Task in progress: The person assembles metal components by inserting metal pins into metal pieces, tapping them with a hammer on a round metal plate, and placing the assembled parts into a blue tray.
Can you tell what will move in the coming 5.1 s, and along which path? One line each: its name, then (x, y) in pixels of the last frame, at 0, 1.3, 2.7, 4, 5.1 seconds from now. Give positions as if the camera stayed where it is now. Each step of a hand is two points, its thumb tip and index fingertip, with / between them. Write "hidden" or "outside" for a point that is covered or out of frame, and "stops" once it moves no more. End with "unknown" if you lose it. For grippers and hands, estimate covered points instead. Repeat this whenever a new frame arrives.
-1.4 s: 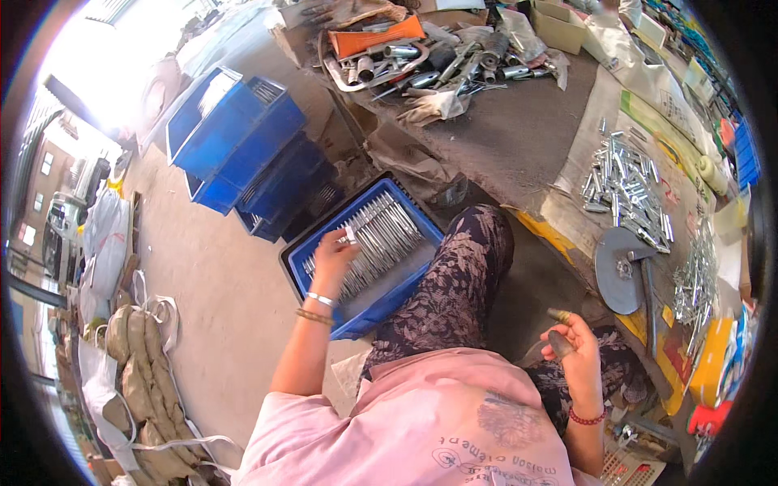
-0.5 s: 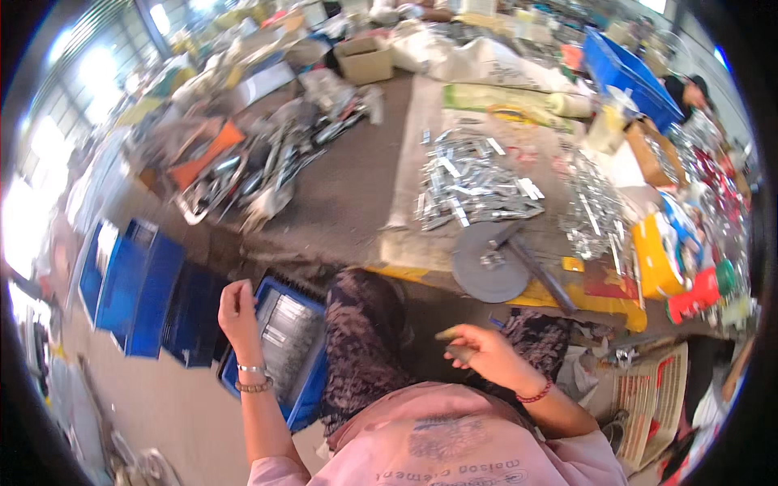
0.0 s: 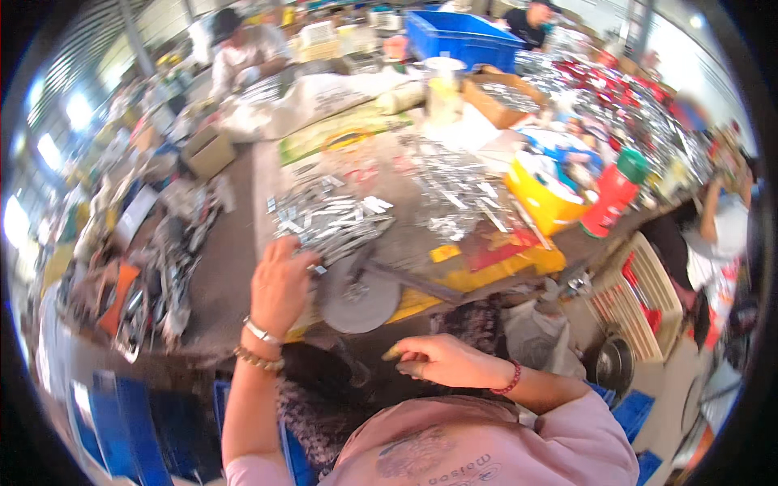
short metal socket piece: (316, 267) (332, 309) (343, 318) stops
thin metal rod: hidden (435, 233) (361, 313) (380, 305) (358, 314)
left hand: (304, 274)/(314, 259) (331, 316)/(328, 308) (340, 325)/(338, 316) stops
right hand: (403, 368)/(391, 355) (451, 248)/(453, 238) (386, 306)/(379, 307) (436, 236)/(433, 231) (360, 309)/(335, 290)

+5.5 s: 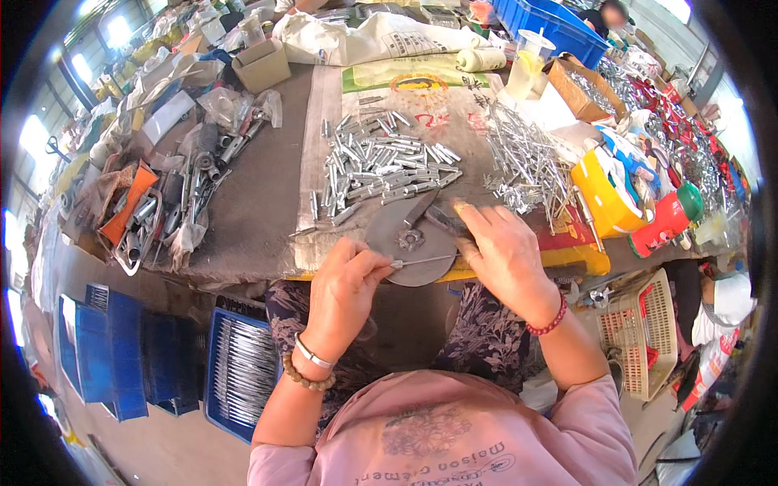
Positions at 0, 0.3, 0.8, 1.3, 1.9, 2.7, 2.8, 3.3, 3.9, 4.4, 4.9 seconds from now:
hammer: (446, 222) (440, 248) (438, 240) (447, 234) stops
short metal socket piece: (393, 265) (393, 265) (392, 263) (388, 269) (347, 281) (234, 402) (236, 400) hidden hidden hidden hidden
thin metal rod: (428, 260) (422, 261) (421, 258) (416, 291) (372, 327) (257, 414) (259, 412) hidden hidden hidden hidden
short metal socket piece: hidden hidden hidden hidden hidden hidden hidden hidden (304, 203) (374, 251) (382, 261)
left hand: (385, 272)/(383, 263) (385, 275)/(379, 264) (383, 272)/(379, 262) (380, 269)/(380, 246) (351, 303)/(325, 275) (233, 402)/(226, 399) (234, 402)/(227, 399) (196, 312)/(195, 311) (298, 209)/(294, 182) (364, 259)/(369, 230) (377, 267)/(377, 257)
right hand: (466, 243)/(454, 208) (472, 272)/(449, 236) (460, 265)/(439, 230) (433, 310)/(438, 294) (400, 342)/(394, 308) (402, 331)/(395, 306) (406, 329)/(398, 303) (397, 346)/(384, 326) (500, 292)/(504, 270) (542, 208)/(548, 190) (439, 264)/(441, 251)

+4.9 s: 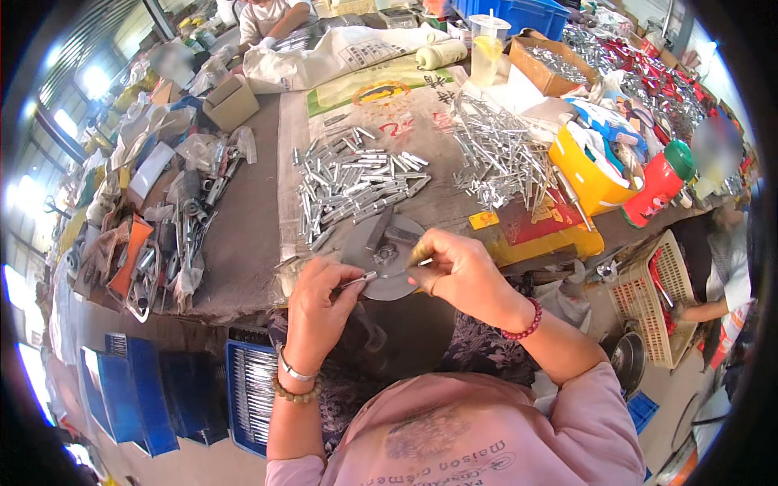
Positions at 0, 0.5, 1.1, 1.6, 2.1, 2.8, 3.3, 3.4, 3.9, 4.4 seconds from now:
hammer: (404, 237) (404, 237) (404, 237) (404, 237) (404, 237) (404, 237) (404, 237) (404, 237) (410, 241) (406, 270)
thin metal rod: (416, 265) (391, 271) (386, 277) (401, 272) (402, 271) (388, 275) (393, 274) (394, 273) (400, 271) (393, 275)
right hand: (416, 274)/(416, 261) (420, 276)/(415, 269) (413, 280)/(411, 278) (500, 201)/(498, 196) (479, 203)/(480, 196) (393, 269)/(388, 261) (389, 276)/(383, 267) (389, 276)/(383, 267) (436, 254)/(415, 227) (441, 290)/(406, 272)

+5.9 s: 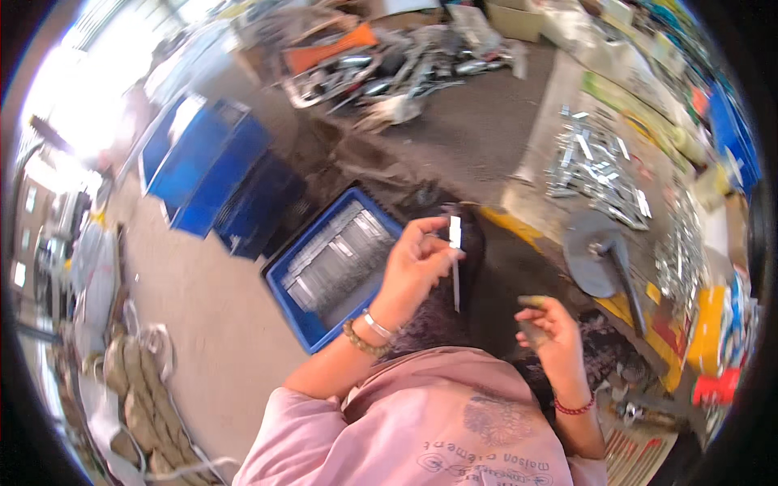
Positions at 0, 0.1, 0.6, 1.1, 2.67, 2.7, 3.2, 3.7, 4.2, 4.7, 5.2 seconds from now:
short metal socket piece: (455, 233) (383, 232) (292, 278) hidden hidden hidden hidden hidden hidden hidden hidden
thin metal rod: (456, 282) (393, 272) (304, 299) hidden hidden hidden hidden hidden hidden hidden hidden
short metal socket piece: hidden hidden hidden hidden (551, 237) (551, 237) (553, 243) (560, 247) (565, 249) (561, 252) (557, 252)
thin metal rod: hidden hidden hidden hidden hidden hidden (672, 291) (590, 257) (582, 262) (580, 262) (581, 269)
left hand: (452, 250)/(443, 224) (385, 248)/(376, 227) (290, 280)/(284, 273) (283, 248)/(284, 249) (548, 236)/(551, 223) (548, 238)/(552, 226) (549, 246)/(555, 236) (553, 252)/(560, 241) (557, 252)/(562, 241) (551, 253)/(560, 243) (547, 253)/(555, 244)
right hand: (521, 326)/(522, 302) (528, 321)/(529, 301) (528, 319)/(524, 304) (536, 317)/(531, 307) (677, 303)/(677, 304) (677, 304)/(677, 305) (674, 301)/(679, 295) (599, 286)/(597, 273) (597, 285)/(597, 284) (595, 280)/(594, 279) (614, 277)/(615, 271)

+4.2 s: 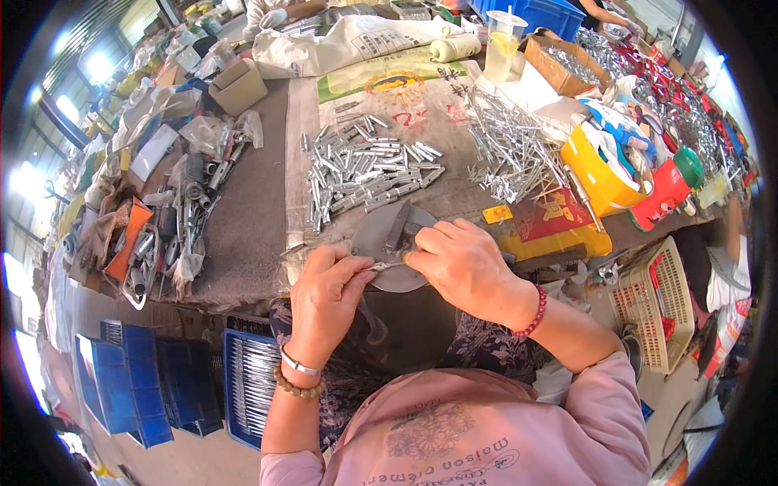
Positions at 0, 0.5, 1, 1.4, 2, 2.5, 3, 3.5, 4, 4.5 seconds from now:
hammer: (413, 228) (413, 228) (413, 228) (413, 228) (413, 228) (413, 228) (425, 231) (414, 256) (420, 250) (438, 226)
thin metal rod: (395, 265) (393, 268) (407, 265) (411, 264) (401, 267) (407, 265) (414, 263) (397, 266) (397, 260) (410, 281)
right hand: (427, 269)/(426, 269) (421, 267)/(418, 268) (440, 246)/(435, 243) (497, 201)/(495, 200) (413, 262)/(405, 246) (402, 267)/(391, 253) (452, 247)/(439, 222) (448, 282)/(412, 265) (453, 278)/(417, 253) (435, 294)/(436, 284)

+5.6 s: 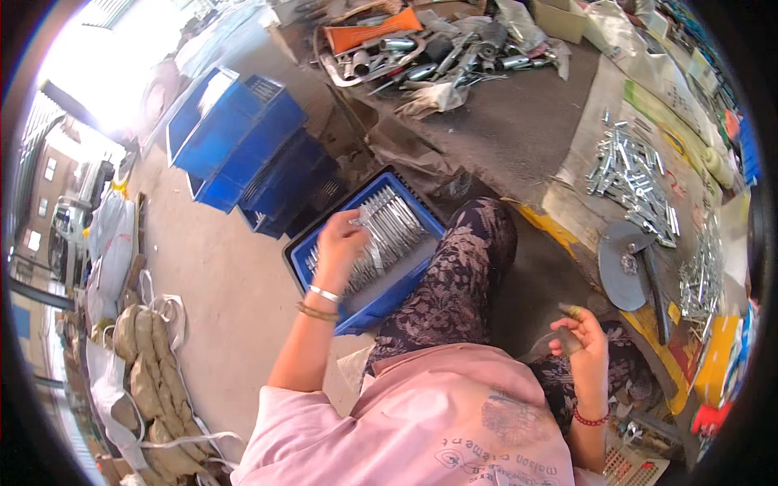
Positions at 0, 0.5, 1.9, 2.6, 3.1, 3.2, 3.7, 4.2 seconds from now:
short metal socket piece: (365, 221) (310, 264) hidden hidden hidden hidden hidden hidden
thin metal rod: (376, 255) (322, 285) hidden hidden hidden hidden hidden hidden
short metal socket piece: hidden hidden (565, 174) (586, 213) (592, 258) (593, 260) (596, 254) (594, 265)
thin metal rod: hidden hidden hidden (680, 314) (617, 277) stops
left hand: (367, 235)/(361, 216) (305, 264)/(302, 258) (553, 174)/(564, 151) (571, 220)/(592, 209) (588, 260)/(596, 253) (587, 263)/(597, 254) (587, 255)/(599, 247) (583, 263)/(595, 258)
right hand: (559, 328)/(562, 309) (553, 324)/(551, 310) (608, 355)/(617, 341) (676, 314)/(685, 313) (625, 302)/(630, 295) (626, 301)/(628, 301) (628, 299)/(629, 299) (622, 294)/(622, 291)

